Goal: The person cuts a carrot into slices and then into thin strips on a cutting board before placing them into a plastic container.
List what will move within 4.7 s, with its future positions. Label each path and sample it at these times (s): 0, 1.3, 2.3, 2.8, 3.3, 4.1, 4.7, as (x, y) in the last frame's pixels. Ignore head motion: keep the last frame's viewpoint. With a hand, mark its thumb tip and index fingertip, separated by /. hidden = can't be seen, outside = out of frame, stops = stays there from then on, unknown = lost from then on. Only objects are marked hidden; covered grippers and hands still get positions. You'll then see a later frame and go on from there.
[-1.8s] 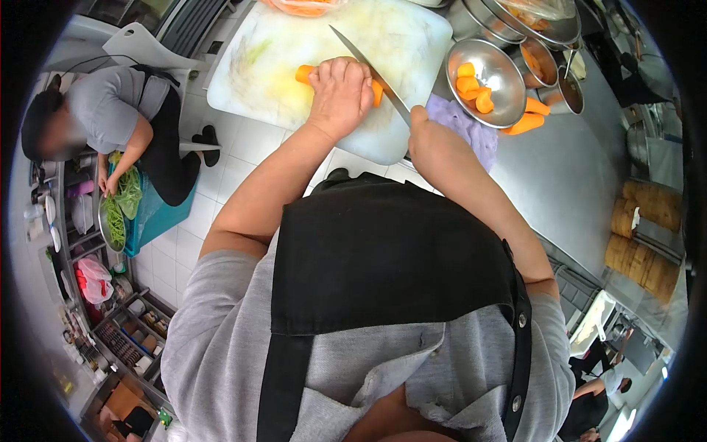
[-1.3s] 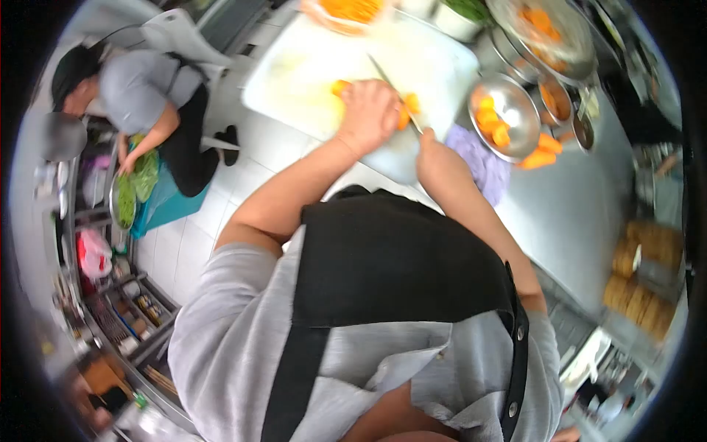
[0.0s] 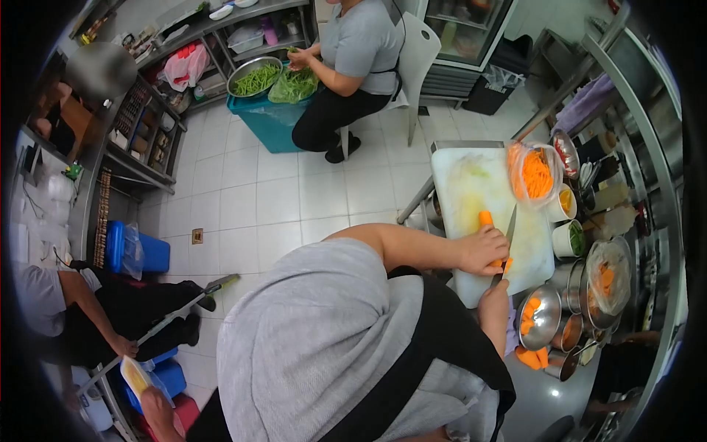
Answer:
large kitchen knife: (508, 243) (534, 278) (519, 271) (505, 275) (505, 280) (504, 275) (498, 265)
left hand: (497, 273)/(502, 259) (509, 264)/(512, 248) (494, 258)/(499, 254) (501, 260)/(505, 256) stops
right hand: (493, 289)/(498, 288) (509, 317)/(511, 317) (498, 315)/(499, 315) (487, 325)/(493, 320) (485, 332)/(492, 327) (488, 325)/(492, 324) (484, 310)/(487, 307)

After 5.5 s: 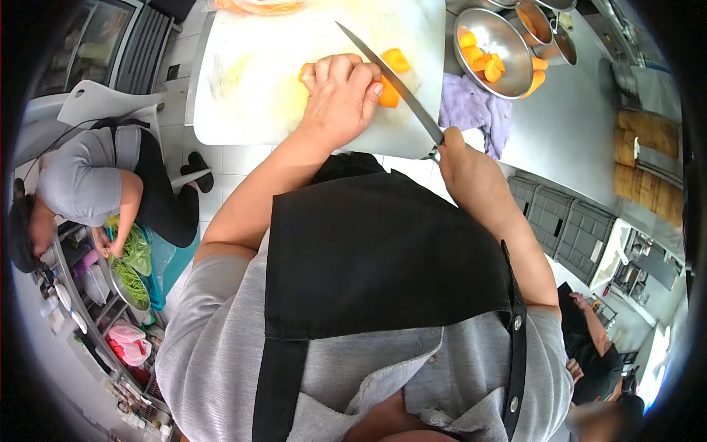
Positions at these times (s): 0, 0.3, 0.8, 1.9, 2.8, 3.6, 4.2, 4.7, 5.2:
large kitchen knife: (398, 84) (394, 85) (372, 69) (382, 83) (381, 80) (344, 47) (375, 80) (382, 59) (379, 69)
small carrot sliver: hidden hidden (374, 28) (394, 3) hidden hidden hidden hidden hidden
left hand: (377, 88)/(376, 76) (378, 89)/(375, 76) (377, 88)/(375, 76) (386, 5)/outside (381, 72)/(395, 55) (390, 78)/(410, 63) (368, 72)/(365, 52) (372, 101)/(367, 72) (310, 79)/(305, 68)
right hand: (445, 154)/(454, 149) (444, 153)/(450, 148) (423, 131)/(422, 122) (423, 132)/(419, 121) (418, 125)/(416, 116) (418, 126)/(412, 111) (416, 123)/(412, 114) (423, 121)/(424, 112) (424, 125)/(421, 117)

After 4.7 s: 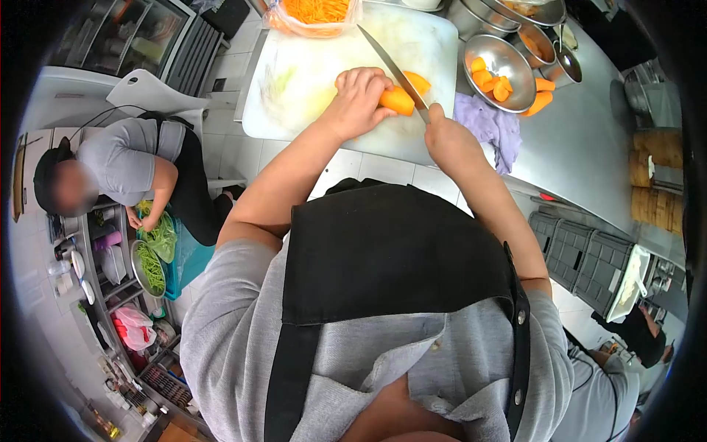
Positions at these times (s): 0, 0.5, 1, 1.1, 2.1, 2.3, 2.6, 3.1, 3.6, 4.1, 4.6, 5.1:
large kitchen knife: (401, 77) (399, 86) (402, 88) (408, 86) (409, 94) (409, 94) (399, 85) (395, 81) (450, 82) (447, 93) (421, 97) (411, 103)
left hand: (393, 113)/(388, 86) (342, 89)/(338, 80) (397, 100)/(393, 88) (395, 97)/(392, 86) (392, 97)/(391, 84) (392, 96)/(392, 83) (392, 96)/(392, 84) (392, 95)/(388, 83) (414, 92)/(421, 82) (398, 79)/(396, 75) (387, 96)/(383, 88) (388, 94)/(386, 83)
right hand: (434, 130)/(436, 123) (436, 134)/(434, 128) (435, 135)/(434, 127) (439, 139)/(440, 130) (452, 154)/(453, 148) (452, 153)/(452, 147) (438, 136)/(437, 129) (431, 130)/(433, 122) (460, 146)/(472, 143) (458, 155)/(468, 151) (447, 160)/(455, 155) (452, 167)/(454, 160)

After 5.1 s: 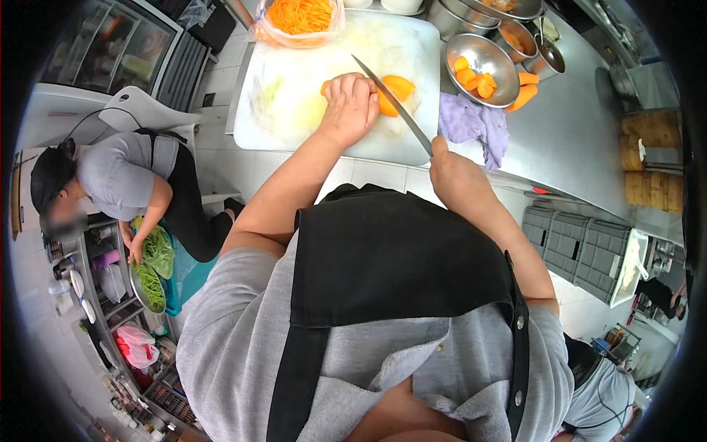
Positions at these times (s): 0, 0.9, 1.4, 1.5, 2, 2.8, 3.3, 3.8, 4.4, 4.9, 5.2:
large kitchen knife: (397, 105) (376, 88) (384, 91) (385, 94) (381, 93) (376, 88) (380, 93) (367, 86) (377, 91) stops
right hand: (441, 165)/(442, 157) (416, 137)/(414, 128) (424, 144)/(422, 137) (430, 150)/(428, 143) (423, 144)/(421, 137) (414, 139)/(413, 130) (423, 149)/(423, 142) (407, 133)/(405, 125) (419, 142)/(418, 133) (422, 149)/(421, 142) (418, 142)/(417, 135)

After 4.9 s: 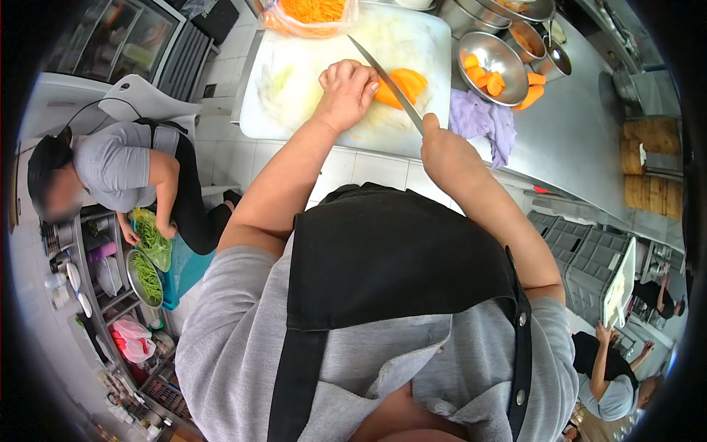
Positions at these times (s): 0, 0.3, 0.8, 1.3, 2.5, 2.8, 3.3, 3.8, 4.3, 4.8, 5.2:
large kitchen knife: (392, 87) (389, 84) (375, 76) (384, 80) (375, 77) (381, 80) (383, 84) (369, 75) (376, 79) (372, 79) (370, 78)
left hand: (376, 86)/(374, 79) (376, 87)/(375, 79) (375, 85)/(373, 79) (371, 84)/(370, 78) (369, 89)/(386, 76) (370, 84)/(371, 74) (372, 86)/(369, 77) (371, 87)/(369, 78) (359, 91)/(362, 82) stops
right hand: (435, 143)/(434, 136) (431, 135)/(429, 129) (414, 124)/(412, 116) (426, 133)/(425, 126) (411, 124)/(410, 117) (411, 122)/(415, 116) (424, 135)/(423, 129) (403, 117)/(402, 112) (406, 117)/(406, 111) (407, 125)/(413, 120) (409, 126)/(408, 121)

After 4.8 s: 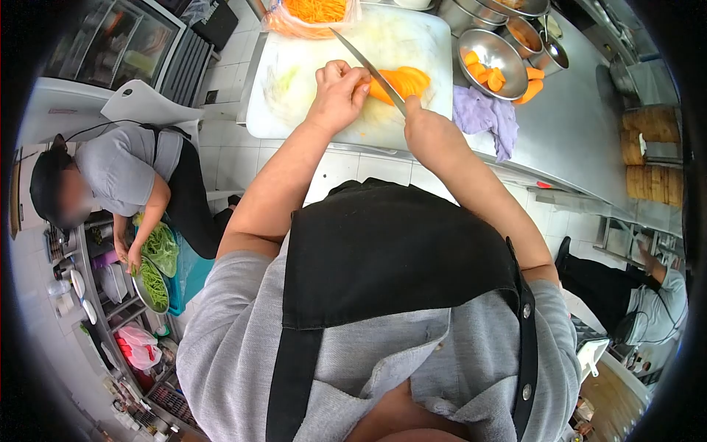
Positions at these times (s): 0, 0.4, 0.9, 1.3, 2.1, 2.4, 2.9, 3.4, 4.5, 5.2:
large kitchen knife: (377, 76) (374, 76) (370, 76) (368, 74) (371, 75) (374, 76) (375, 78) (365, 74) (430, 57) (437, 72)
peeled carrot: (356, 85) (357, 85) (356, 85) (355, 84) (353, 83) (353, 86) (355, 85) (353, 85) (323, 94) (323, 94)
left hand: (365, 89)/(366, 78) (365, 87)/(366, 78) (364, 88)/(365, 77) (364, 88)/(368, 78) (362, 87)/(357, 70) (365, 90)/(360, 77) (364, 89)/(360, 77) (365, 91)/(362, 77) (383, 106)/(385, 64) (428, 100)/(409, 60)
right hand: (412, 121)/(418, 116) (414, 122)/(413, 117) (405, 115)/(404, 110) (404, 121)/(404, 113) (407, 121)/(405, 113) (416, 129)/(415, 120) (414, 124)/(415, 118) (403, 116)/(400, 108) (448, 108)/(456, 101) (455, 117)/(460, 111)

